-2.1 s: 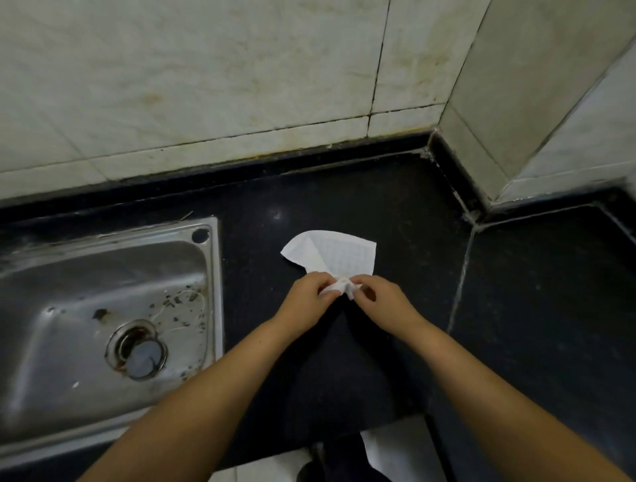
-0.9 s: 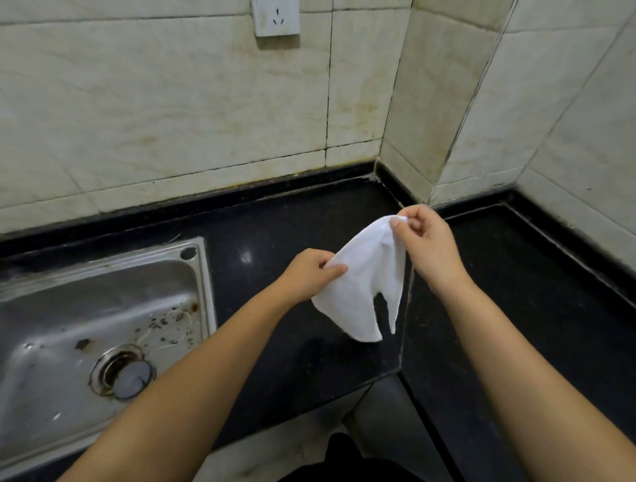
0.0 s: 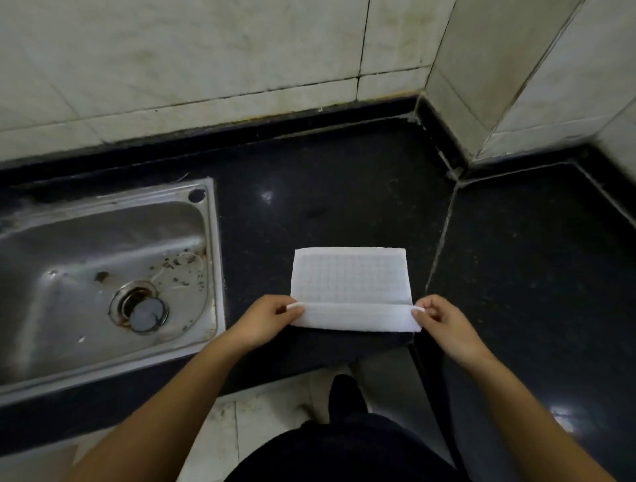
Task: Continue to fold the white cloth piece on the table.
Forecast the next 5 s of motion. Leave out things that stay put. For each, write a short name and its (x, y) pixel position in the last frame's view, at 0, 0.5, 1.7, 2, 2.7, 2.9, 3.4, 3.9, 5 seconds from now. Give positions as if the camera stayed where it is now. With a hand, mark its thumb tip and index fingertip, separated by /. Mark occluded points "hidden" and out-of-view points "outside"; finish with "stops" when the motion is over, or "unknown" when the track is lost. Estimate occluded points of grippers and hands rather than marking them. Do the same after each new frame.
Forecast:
white square cloth: (352, 288) (350, 273) (365, 208) (372, 213) (367, 269) (367, 272) (367, 272) (418, 308) hidden
left hand: (302, 307)/(295, 325) (300, 250)/(298, 250) (369, 163)/(372, 161) (344, 226)/(348, 221) (353, 245)/(350, 245) (354, 247)/(348, 243) (346, 258)/(338, 249) (395, 297)/(398, 280) unknown
right hand: (412, 313)/(413, 317) (402, 247)/(401, 247) (412, 188)/(411, 181) (400, 228)/(399, 222) (397, 245)/(396, 247) (396, 250)/(395, 250) (385, 264)/(395, 259) (445, 322)/(445, 313) unknown

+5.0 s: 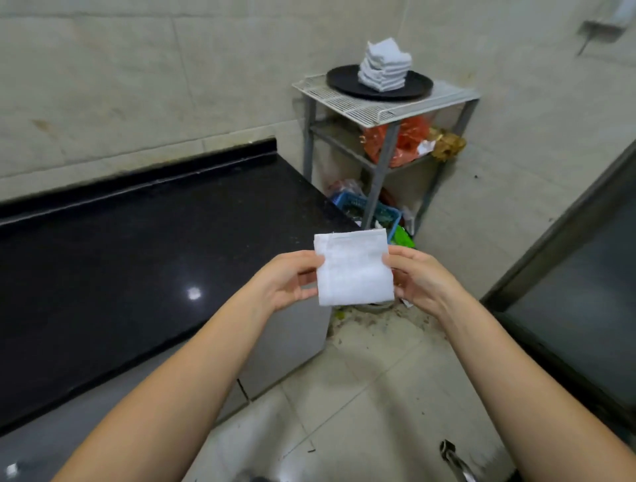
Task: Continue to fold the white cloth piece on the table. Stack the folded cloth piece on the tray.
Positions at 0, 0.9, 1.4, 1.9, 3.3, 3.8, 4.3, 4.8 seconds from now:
white square cloth: (353, 267) (405, 49) (384, 57) (385, 58) hidden hidden hidden hidden
left hand: (324, 263)/(327, 256) (388, 44)/(389, 40) (372, 55)/(374, 52) (359, 48)/(357, 50) unknown
right hand: (381, 260)/(373, 251) (419, 44)/(414, 39) (395, 57)/(388, 56) (402, 32)/(397, 30) outside unknown

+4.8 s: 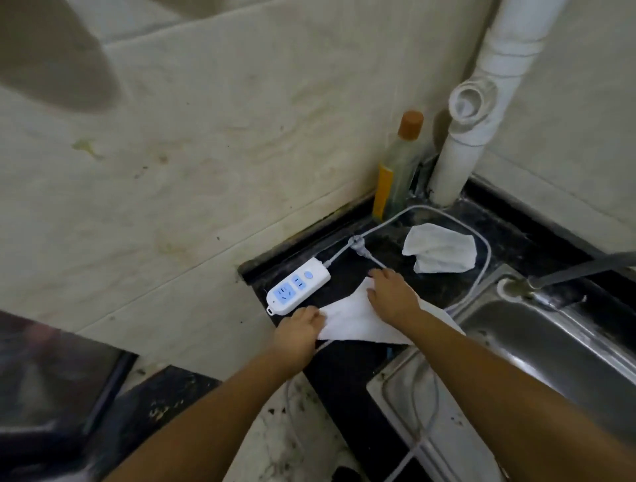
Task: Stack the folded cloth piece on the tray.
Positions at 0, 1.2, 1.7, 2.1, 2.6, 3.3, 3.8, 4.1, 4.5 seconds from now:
white square cloth: (366, 317) outside hidden hidden hidden outside outside outside outside
left hand: (317, 336)/(321, 315) outside unknown

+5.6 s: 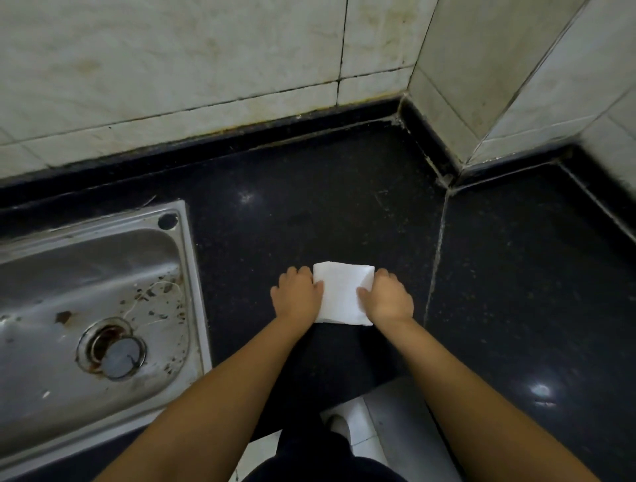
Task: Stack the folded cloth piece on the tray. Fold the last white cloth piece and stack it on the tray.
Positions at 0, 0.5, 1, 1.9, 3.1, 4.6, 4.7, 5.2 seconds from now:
white square cloth: (343, 293) (350, 302) (439, 479) hidden hidden hidden hidden hidden
left hand: (320, 277)/(308, 276) (314, 285)/(319, 288) (385, 448)/(407, 429) unknown
right hand: (363, 283)/(376, 277) (372, 300)/(365, 286) outside/(490, 456) unknown

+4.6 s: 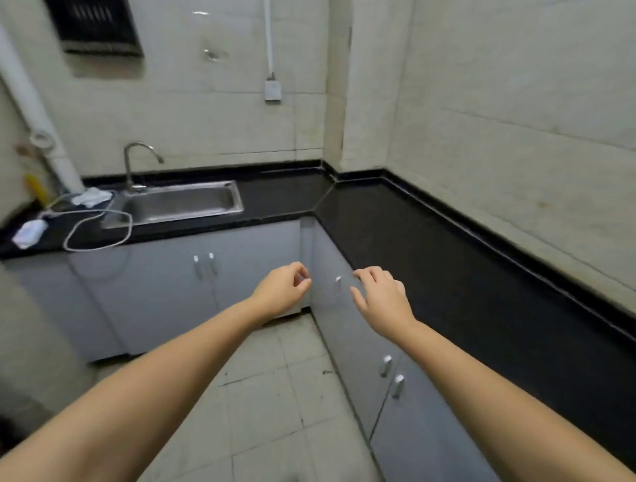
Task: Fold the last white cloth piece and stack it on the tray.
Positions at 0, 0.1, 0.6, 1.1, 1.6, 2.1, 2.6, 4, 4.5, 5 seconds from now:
white square cloth: (91, 198) (91, 198) (91, 198) (91, 198) (91, 198) (88, 195) (103, 173) (297, 180) (300, 193) (300, 197)
left hand: (308, 278)/(307, 278) (270, 277)/(269, 279) (158, 241)/(158, 242) (91, 210)/(94, 211) (76, 195)/(75, 198) (87, 200)/(84, 199) (95, 169)/(96, 171) (276, 162)/(279, 164) (281, 189)/(283, 189) (279, 201)/(280, 201)
right hand: (352, 286)/(355, 273) (314, 280)/(317, 268) (203, 229)/(204, 227) (135, 207)/(138, 207) (100, 188)/(103, 189) (91, 194)/(94, 197) (93, 161)/(94, 163) (316, 164)/(314, 165) (323, 195)/(320, 194) (320, 198)/(320, 200)

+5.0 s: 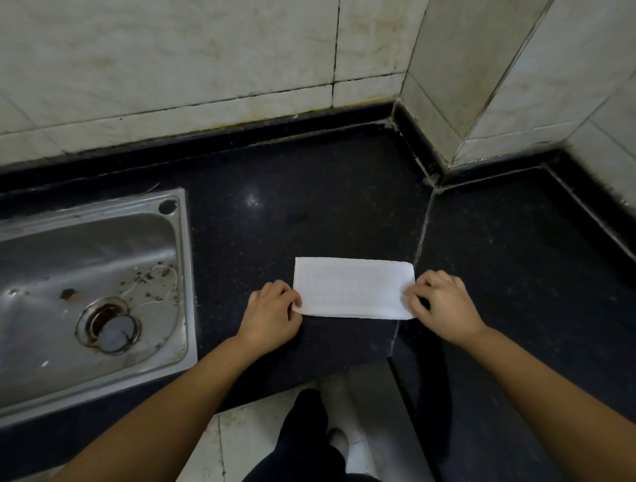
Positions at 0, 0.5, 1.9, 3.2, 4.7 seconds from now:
white square cloth: (354, 288) (348, 291) (321, 279) (379, 337) hidden
left hand: (296, 306)/(300, 299) (302, 294)/(283, 273) (297, 253)/(303, 255) (355, 333)/(370, 369) unknown
right hand: (410, 298)/(407, 296) (301, 259)/(300, 255) (349, 253)/(347, 255) (390, 315)/(380, 299) unknown

